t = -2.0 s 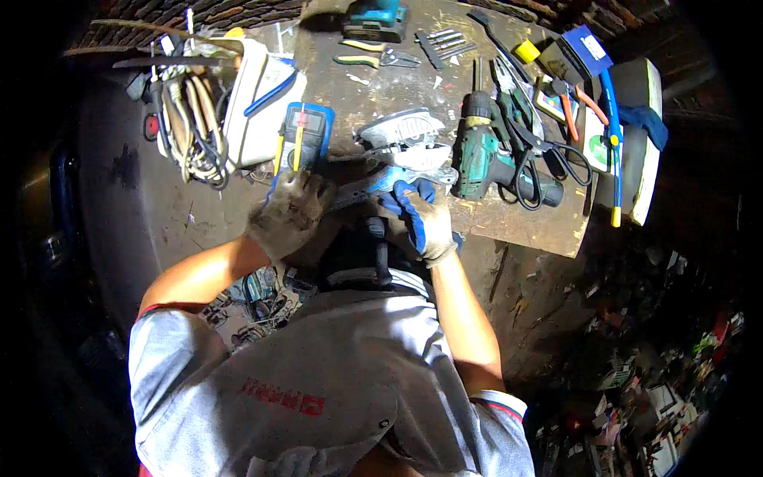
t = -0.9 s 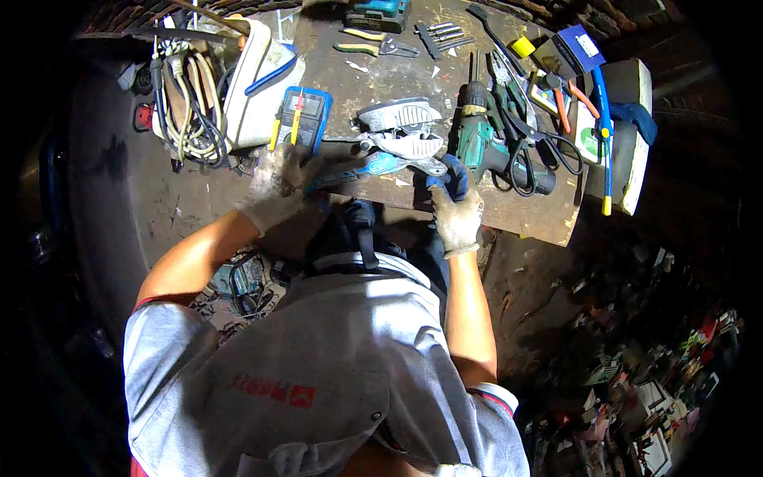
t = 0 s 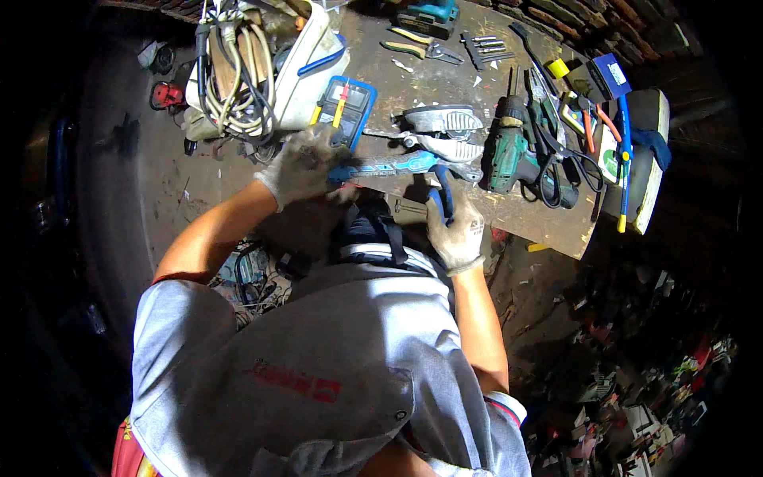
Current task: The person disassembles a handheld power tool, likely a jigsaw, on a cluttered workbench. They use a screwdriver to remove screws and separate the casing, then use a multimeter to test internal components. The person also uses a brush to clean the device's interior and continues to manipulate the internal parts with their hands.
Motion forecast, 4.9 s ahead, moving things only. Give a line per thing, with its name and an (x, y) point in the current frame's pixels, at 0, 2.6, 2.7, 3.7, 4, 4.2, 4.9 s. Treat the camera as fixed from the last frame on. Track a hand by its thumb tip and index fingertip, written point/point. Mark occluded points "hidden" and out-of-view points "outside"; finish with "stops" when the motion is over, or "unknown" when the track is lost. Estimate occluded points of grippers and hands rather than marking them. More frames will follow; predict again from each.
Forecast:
blue and grey handheld power tool: (420, 150) (412, 96) (409, 94) (352, 86) (342, 82) (339, 81) (329, 83)
left hand: (335, 179)/(343, 149) (403, 156)/(403, 133) (401, 155)/(401, 133) (356, 154)/(345, 120) (349, 156)/(348, 128) (350, 146)/(351, 120) (341, 150)/(344, 132)
right hand: (439, 199)/(449, 171) (453, 189)/(446, 180) (453, 189)/(450, 180) (457, 185)/(467, 169) (419, 203)/(433, 186) (413, 193)/(429, 173) (412, 86)/(415, 79)

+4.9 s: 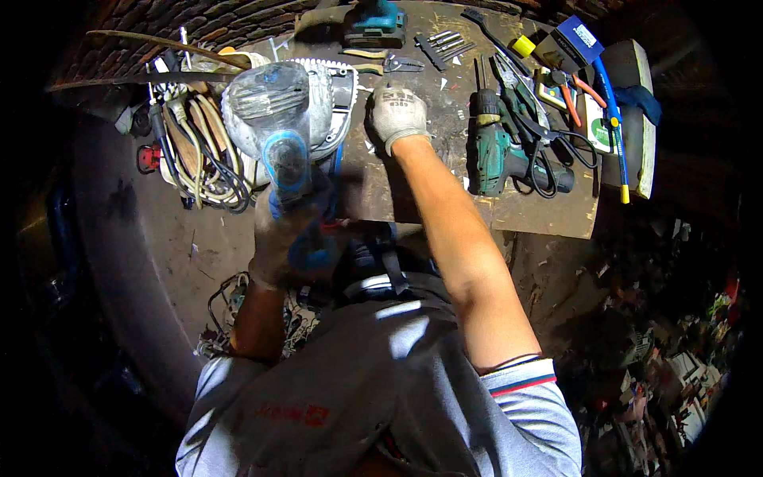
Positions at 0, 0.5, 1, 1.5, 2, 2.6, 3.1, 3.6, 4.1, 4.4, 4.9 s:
blue and grey handheld power tool: (286, 137) (295, 137) (298, 139) (304, 150) (303, 145) (246, 173) (196, 193) (183, 210) (156, 219) (149, 236) (155, 247)
green cordless drill: (495, 155) (495, 155) (495, 152) (509, 147) (566, 153) (535, 159) stops
blue multimeter with probes: (327, 161) (327, 161) (327, 161) (327, 161) (327, 161) (327, 161) (312, 164) (312, 163) (333, 227) (312, 248) (314, 166)
left hand: (314, 204)/(316, 180) (323, 205)/(319, 172) (326, 206)/(321, 174) (330, 216)/(326, 185) (328, 208)/(325, 178) (279, 242)/(275, 210) (240, 290)/(234, 251) (227, 302)/(227, 248) (187, 347)/(170, 290) (192, 354)/(179, 301) (189, 354)/(185, 310)
right hand: (378, 104)/(380, 96) (424, 142)/(435, 131) (505, 192)/(519, 150) (528, 181)/(535, 138) (568, 184)/(582, 154) (495, 175)/(502, 144) (308, 196)/(330, 188) (305, 198)/(319, 196) (353, 282)/(339, 264) (330, 293)/(323, 273) (312, 205)/(322, 185)

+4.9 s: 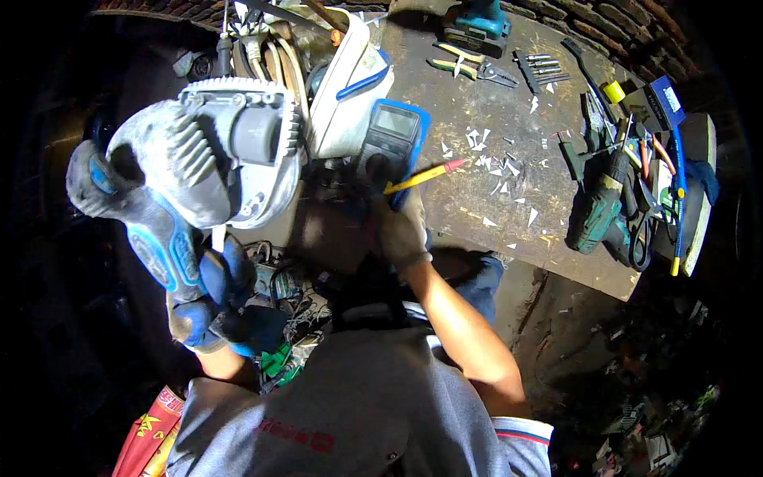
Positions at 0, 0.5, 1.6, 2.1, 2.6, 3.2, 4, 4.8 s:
blue and grey handheld power tool: (185, 191) (231, 187) (257, 177) (316, 183) (322, 183) (334, 185) (468, 165) (501, 167)
left hand: (194, 329)/(201, 276) (230, 277)/(245, 242) (252, 307)/(269, 221) (314, 283)/(310, 227) (320, 275)/(322, 230) (312, 260)/(340, 231) (457, 236)/(462, 209) (484, 202)/(494, 202)
right hand: (370, 194)/(384, 176) (389, 190)/(402, 171) (416, 112)/(417, 109) (524, 149)/(527, 146) (484, 156)/(508, 133) (460, 149)/(515, 118) (533, 211)/(530, 199) (473, 235)/(484, 223)

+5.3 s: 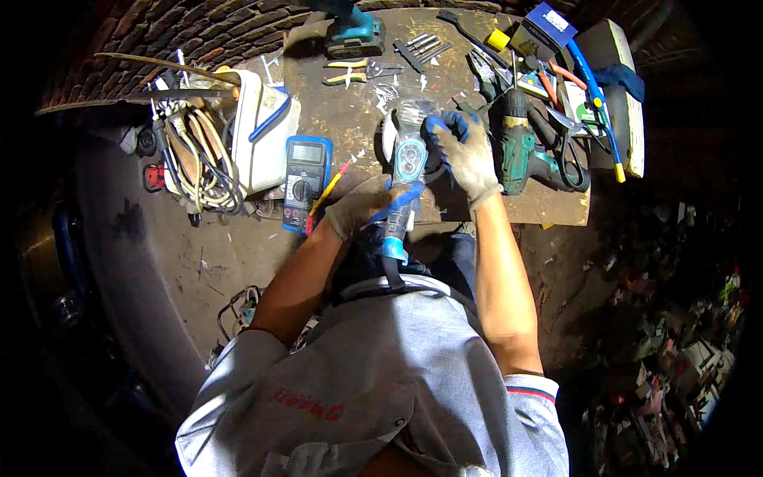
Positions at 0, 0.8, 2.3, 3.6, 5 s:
blue and grey handheld power tool: (410, 155) (399, 159) (378, 158) (406, 157) (397, 158)
green cordless drill: (521, 153) (521, 153) (521, 153) (519, 149) (507, 200)
left hand: (408, 211)/(421, 189) (382, 123)/(389, 115) (328, 116)/(352, 116) (364, 108)/(384, 112) (369, 119)/(376, 120)
right hand: (437, 130)/(450, 115) (417, 157)/(446, 109) (411, 204)/(400, 200) (546, 188)/(548, 155) (495, 240)/(489, 205)

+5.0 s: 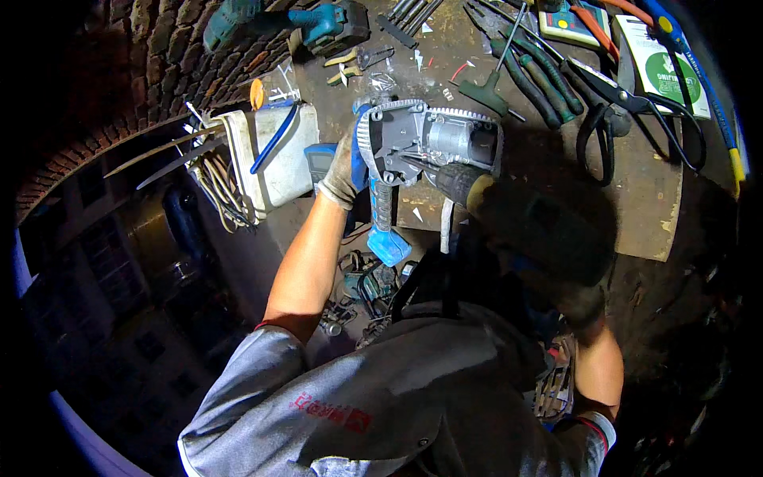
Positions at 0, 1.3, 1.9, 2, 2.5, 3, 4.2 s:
green cordless drill: (531, 221) (524, 213) (524, 211) (532, 209) (524, 216) (525, 215) (527, 193)
right hand: (512, 271)/(506, 225) (507, 265)/(505, 219) (506, 240)/(483, 195) (519, 247)/(505, 209) (505, 254)/(495, 204) (504, 262)/(495, 219) (504, 245)/(504, 209)

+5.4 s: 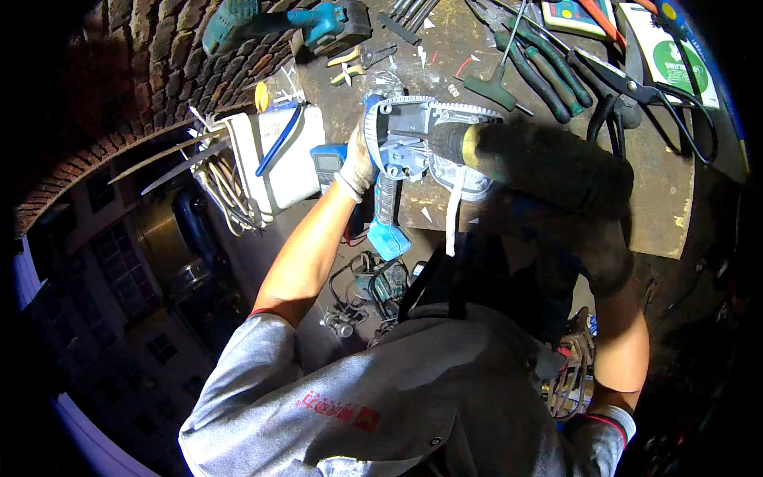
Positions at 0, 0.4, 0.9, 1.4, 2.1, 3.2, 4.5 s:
green cordless drill: (542, 169) (553, 176) (537, 174) (542, 174) (549, 161) (555, 176) (536, 211)
right hand: (527, 232)/(531, 185) (537, 231)/(536, 184) (513, 220)/(499, 173) (533, 216)/(510, 170) (535, 220)/(528, 159) (538, 226)/(528, 172) (517, 246)/(516, 210)

